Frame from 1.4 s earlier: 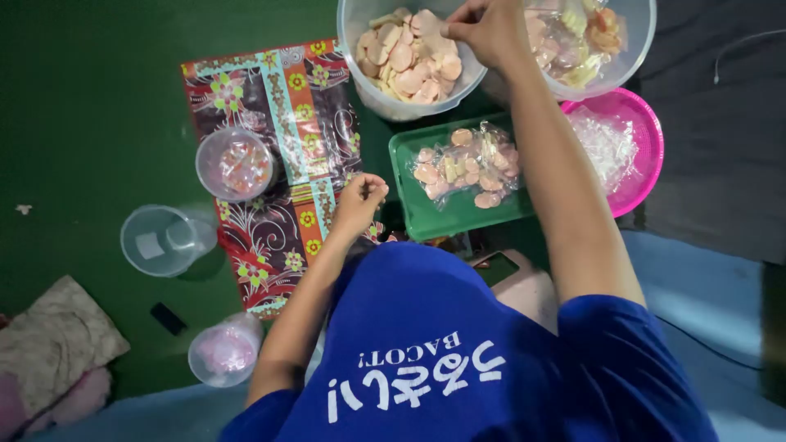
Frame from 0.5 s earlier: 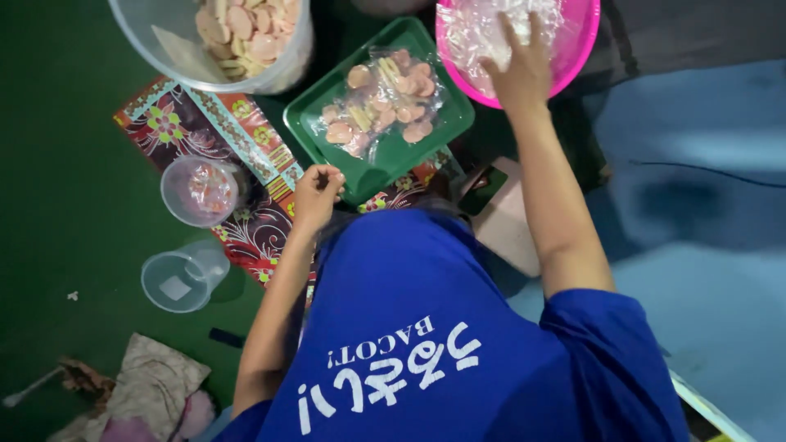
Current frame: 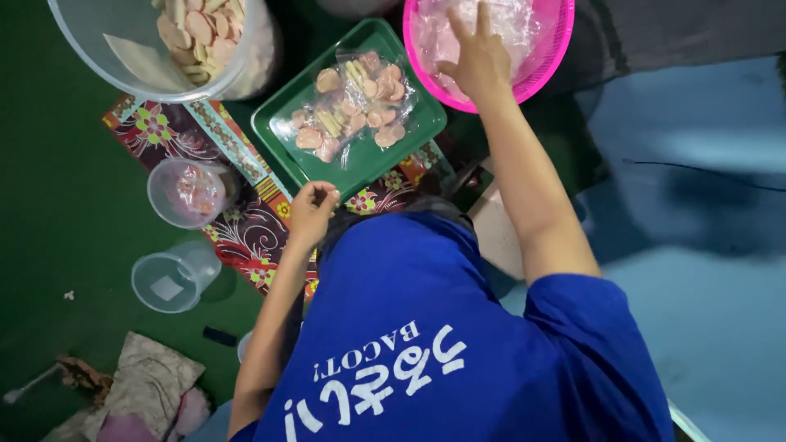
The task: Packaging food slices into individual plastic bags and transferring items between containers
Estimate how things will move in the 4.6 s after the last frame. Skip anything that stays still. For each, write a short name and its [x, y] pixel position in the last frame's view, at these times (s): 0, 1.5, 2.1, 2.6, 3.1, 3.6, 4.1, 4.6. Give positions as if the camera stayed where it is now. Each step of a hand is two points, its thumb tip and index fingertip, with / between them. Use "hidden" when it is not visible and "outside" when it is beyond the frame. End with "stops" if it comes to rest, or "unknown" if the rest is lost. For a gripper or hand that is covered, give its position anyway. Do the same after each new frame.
small clear bag of food slices: hidden [316, 142] [287, 127] hidden hidden hidden hidden hidden
small clear bag of food slices: hidden hidden hidden hidden hidden [330, 116] [354, 94] [318, 113]
left hand: [335, 192]/[335, 190] [319, 161]/[311, 158] [256, 143]/[247, 138] [247, 180]/[244, 179] [263, 174]/[260, 174] [333, 126]/[323, 109] [343, 104]/[341, 111] [311, 151]/[308, 158]
right hand: [437, 68]/[452, 8] [330, 160]/[339, 163] [318, 116]/[318, 123] unknown

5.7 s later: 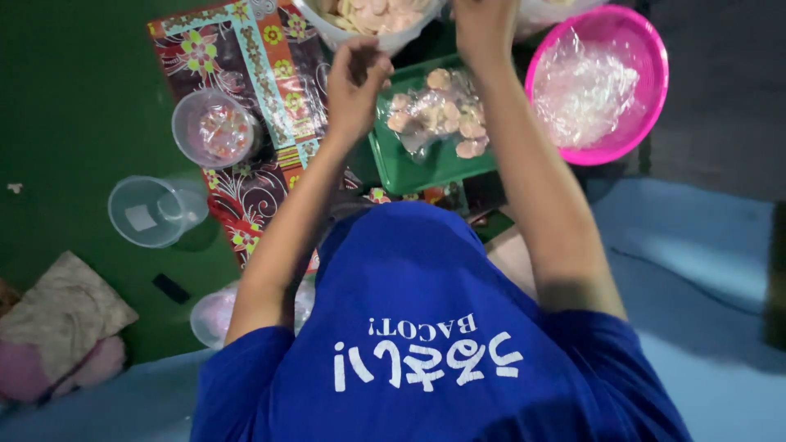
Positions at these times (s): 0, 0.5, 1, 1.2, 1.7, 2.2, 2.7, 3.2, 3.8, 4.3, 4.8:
small clear bag of food slices: hidden hidden hidden hidden hidden hidden hidden [430, 112] [438, 122] [427, 144] [452, 158]
left hand: [387, 64]/[378, 47] [344, 116]/[339, 110] [336, 118]/[333, 112] [337, 120]/[335, 114] [337, 123]/[335, 117] [341, 128]/[339, 124] [403, 148]/[404, 144] [428, 121]/[423, 102] [430, 133]/[428, 123] [428, 168]/[427, 164] [444, 172]/[438, 171]

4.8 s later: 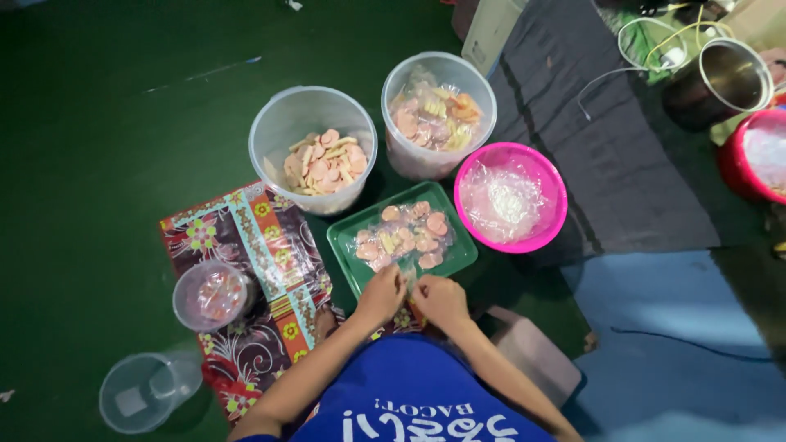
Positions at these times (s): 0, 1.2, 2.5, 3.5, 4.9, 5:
small clear bag of food slices: [408, 273] [368, 139] hidden hidden hidden hidden
small clear bag of food slices: hidden hidden [385, 231] [395, 256] hidden hidden
left hand: [403, 286]/[398, 286] [340, 270]/[339, 270] [382, 227]/[378, 217] [387, 273]/[384, 272] [348, 261]/[345, 259] [339, 262]/[335, 261]
right hand: [414, 289]/[422, 292] [377, 128]/[372, 123] [495, 247]/[489, 233] [399, 266]/[402, 267] [353, 124]/[365, 134] [360, 121]/[369, 130]

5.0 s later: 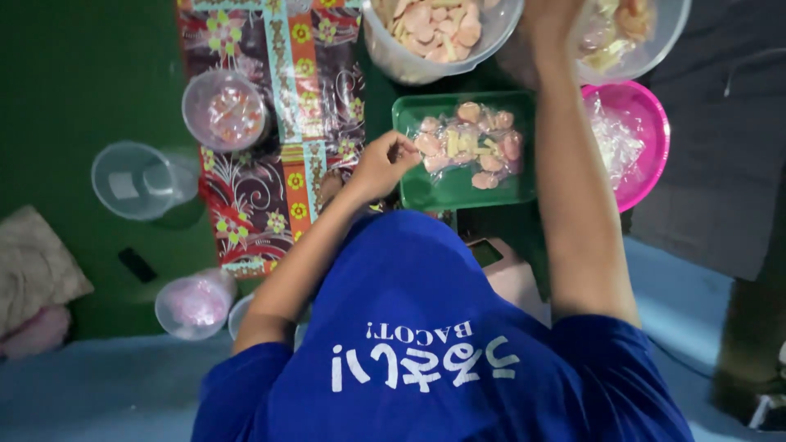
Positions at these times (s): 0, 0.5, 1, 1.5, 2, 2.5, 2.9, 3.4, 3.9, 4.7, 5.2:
small clear bag of pink slices: hidden hidden [477, 131] [502, 135] [485, 162] [492, 135] [492, 103] [474, 74] hidden hidden hidden
small clear bag of food slices: hidden hidden hidden hidden hidden hidden hidden hidden hidden [454, 142] [470, 164]
left hand: [418, 158]/[413, 154] [431, 163]/[426, 160] [478, 125]/[475, 121] [491, 133]/[496, 136] [470, 174]/[467, 172] [465, 126]/[467, 123] [471, 108]/[477, 86] [456, 71]/[456, 79] [470, 125]/[480, 104] [447, 124]/[456, 121] [458, 181]/[459, 177]
right hand: outside/[542, 8] [636, 160]/[635, 146] [578, 199]/[597, 185] [540, 226]/[543, 220] [491, 172]/[489, 174] [510, 147]/[507, 133] [506, 115]/[505, 107] [516, 111]/[515, 111] [587, 189]/[578, 190] [538, 223]/[535, 220] [472, 172]/[473, 172]

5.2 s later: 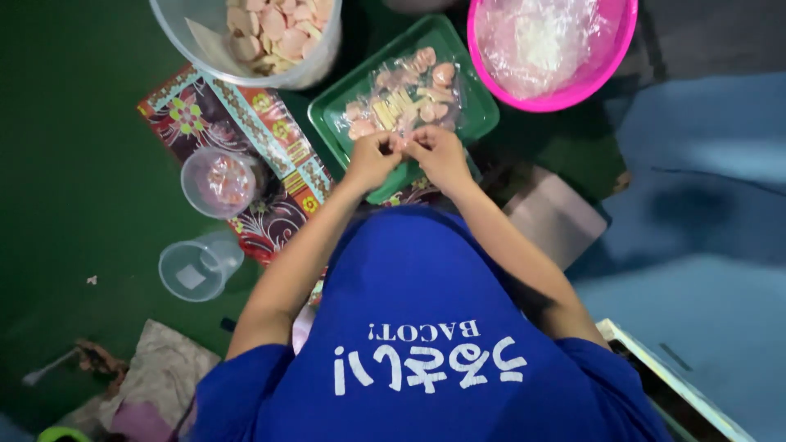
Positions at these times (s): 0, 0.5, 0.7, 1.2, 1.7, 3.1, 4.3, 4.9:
small clear bag of food slices: [400, 133] [381, 135] [384, 117] [391, 110] [376, 101] hidden hidden hidden
left hand: [401, 154]/[399, 149] [368, 140]/[364, 140] [371, 127]/[367, 130] [372, 118]/[373, 120] [369, 117]/[364, 102] [391, 112]/[376, 104] [371, 130]/[377, 113] [388, 134]/[383, 127]
right hand: [404, 141]/[407, 139] [387, 153]/[391, 155] [393, 129]/[399, 107] [411, 109]/[411, 101] [393, 98]/[395, 98] [529, 144]/[532, 142] [397, 128]/[419, 100] [416, 119]/[438, 92]

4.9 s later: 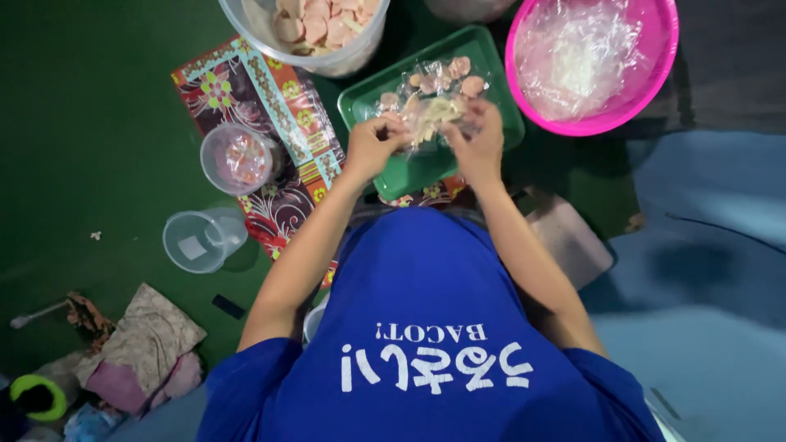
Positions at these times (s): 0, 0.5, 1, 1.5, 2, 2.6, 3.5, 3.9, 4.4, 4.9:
small clear bag of yellow strips: [432, 118] [445, 132] [451, 133] [435, 112] [418, 2] hidden hidden hidden hidden hidden
small clear bag of yellow strips: hidden hidden hidden hidden [417, 134] [417, 134] [418, 134] [430, 117] [413, 127] [409, 134]
left hand: [413, 137]/[410, 130] [454, 166]/[448, 161] [437, 155]/[433, 149] [408, 114]/[394, 104] [351, 115]/[336, 114] [352, 151]/[345, 150] [413, 127]/[420, 125] [414, 124]/[403, 114] [406, 139]/[404, 140] [403, 153]/[400, 153]
right hand: [443, 127]/[468, 104] [457, 153]/[457, 151] [447, 160]/[455, 162] [455, 100]/[452, 94] [449, 3]/outside outside [546, 116]/[543, 102] [445, 131]/[448, 126] [419, 131]/[430, 116] [413, 145]/[415, 147]

